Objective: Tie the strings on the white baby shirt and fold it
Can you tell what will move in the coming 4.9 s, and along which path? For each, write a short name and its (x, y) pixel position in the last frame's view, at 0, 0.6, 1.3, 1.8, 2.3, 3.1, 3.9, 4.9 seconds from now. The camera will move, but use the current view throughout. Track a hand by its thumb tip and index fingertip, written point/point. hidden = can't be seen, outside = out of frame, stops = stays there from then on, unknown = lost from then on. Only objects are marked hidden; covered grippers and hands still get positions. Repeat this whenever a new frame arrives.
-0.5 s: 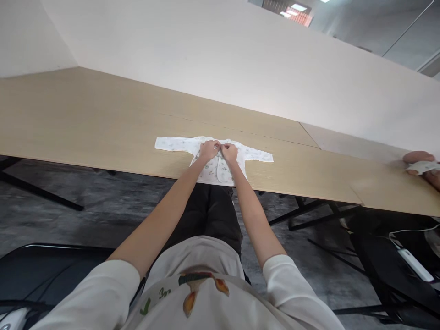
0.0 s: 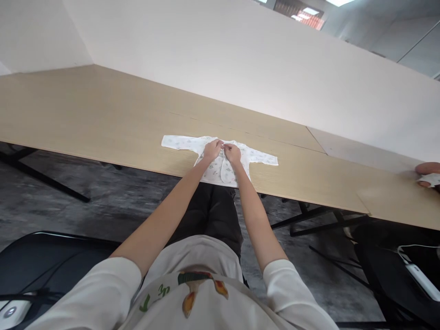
left hand: (219, 143)/(224, 144) (225, 156)/(225, 155) (222, 156)/(224, 155) (225, 155)/(225, 154) (224, 159)/(222, 162) (226, 164)/(223, 166) (214, 159)/(216, 158) (225, 148)/(225, 147)

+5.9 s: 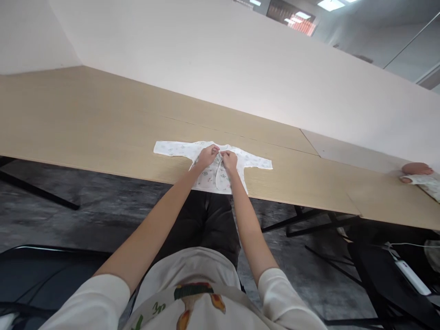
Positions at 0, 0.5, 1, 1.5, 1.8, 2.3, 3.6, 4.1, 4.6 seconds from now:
left hand: (217, 152)/(219, 150) (217, 152)/(219, 152) (218, 152)/(220, 155) (218, 153)/(220, 156) (217, 154)/(220, 155) (217, 152)/(219, 153) (218, 162)/(220, 161) (217, 161)/(219, 159) (215, 160)/(218, 157)

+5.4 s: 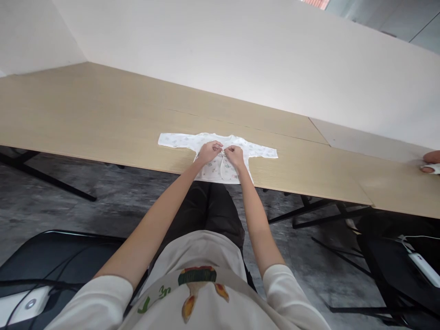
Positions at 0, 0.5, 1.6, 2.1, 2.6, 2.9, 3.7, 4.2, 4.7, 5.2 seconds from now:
white patterned baby shirt: (221, 159) (221, 158) (222, 159) (222, 159) (220, 159) (221, 158) (225, 131) (223, 150) stops
left hand: (220, 150)/(223, 147) (215, 152)/(219, 153) (224, 160)/(224, 160) (223, 160)/(224, 158) (217, 158)/(218, 154) (192, 134)/(192, 133) (184, 116)/(177, 119) (160, 144)/(162, 140) (155, 134)/(158, 144) (161, 142)/(160, 145)
right hand: (226, 151)/(224, 153) (226, 153)/(221, 152) (228, 160)/(227, 155) (225, 162)/(225, 158) (228, 162)/(222, 162) (248, 144)/(249, 136) (268, 133)/(272, 138) (278, 167)/(275, 165) (285, 158)/(283, 162) (233, 146)/(229, 144)

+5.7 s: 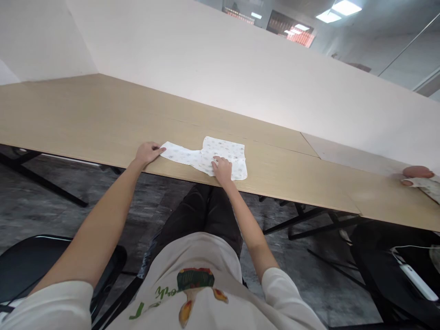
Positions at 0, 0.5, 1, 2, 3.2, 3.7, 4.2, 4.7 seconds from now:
left hand: (165, 149)/(164, 151) (209, 134)/(208, 139) (206, 154)/(208, 156) (199, 167)/(199, 169) (204, 150)/(203, 149) (200, 150)/(202, 148) (203, 152)/(207, 147) (201, 150)/(203, 146)
right hand: (214, 161)/(213, 158) (162, 252)/(161, 248) (180, 235)/(175, 234) (247, 180)/(243, 179) (245, 156)/(244, 159) (245, 159)/(245, 158) (243, 158)/(241, 156) (241, 154)/(240, 155)

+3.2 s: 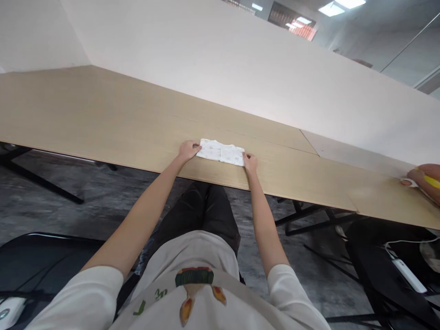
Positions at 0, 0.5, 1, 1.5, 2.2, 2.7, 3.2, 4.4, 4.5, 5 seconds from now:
white patterned baby shirt: (221, 152) (220, 153) (220, 153) (218, 155) (235, 108) (220, 148) (218, 157) (218, 161) stops
left hand: (201, 147)/(201, 147) (197, 148)/(200, 145) (200, 150)/(205, 144) (199, 147)/(200, 143) (202, 72)/(203, 71) (200, 120)/(199, 116) unknown
right hand: (243, 154)/(242, 156) (244, 157)/(243, 155) (241, 155)/(239, 154) (239, 152)/(238, 152) (279, 88)/(276, 97) (251, 132)/(259, 136) (264, 157)/(263, 153) (224, 148)/(222, 147) stops

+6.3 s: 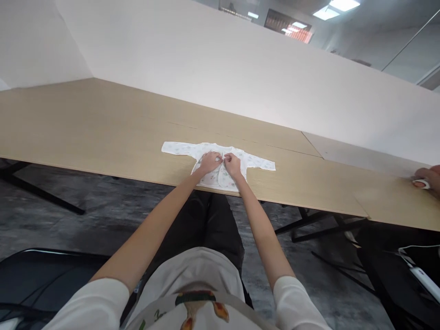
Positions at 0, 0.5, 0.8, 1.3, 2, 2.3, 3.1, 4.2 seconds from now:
left hand: (222, 160)/(222, 160) (221, 160)/(224, 160) (222, 161)/(225, 160) (220, 166)/(221, 168) (222, 170)/(221, 173) (224, 170)/(222, 173) (217, 162)/(217, 160) (221, 153)/(223, 154)
right hand: (228, 159)/(224, 156) (228, 160)/(225, 156) (227, 159)/(225, 155) (227, 164)/(226, 161) (226, 170)/(224, 165) (224, 168)/(225, 166) (230, 161)/(233, 160) (227, 155)/(223, 154)

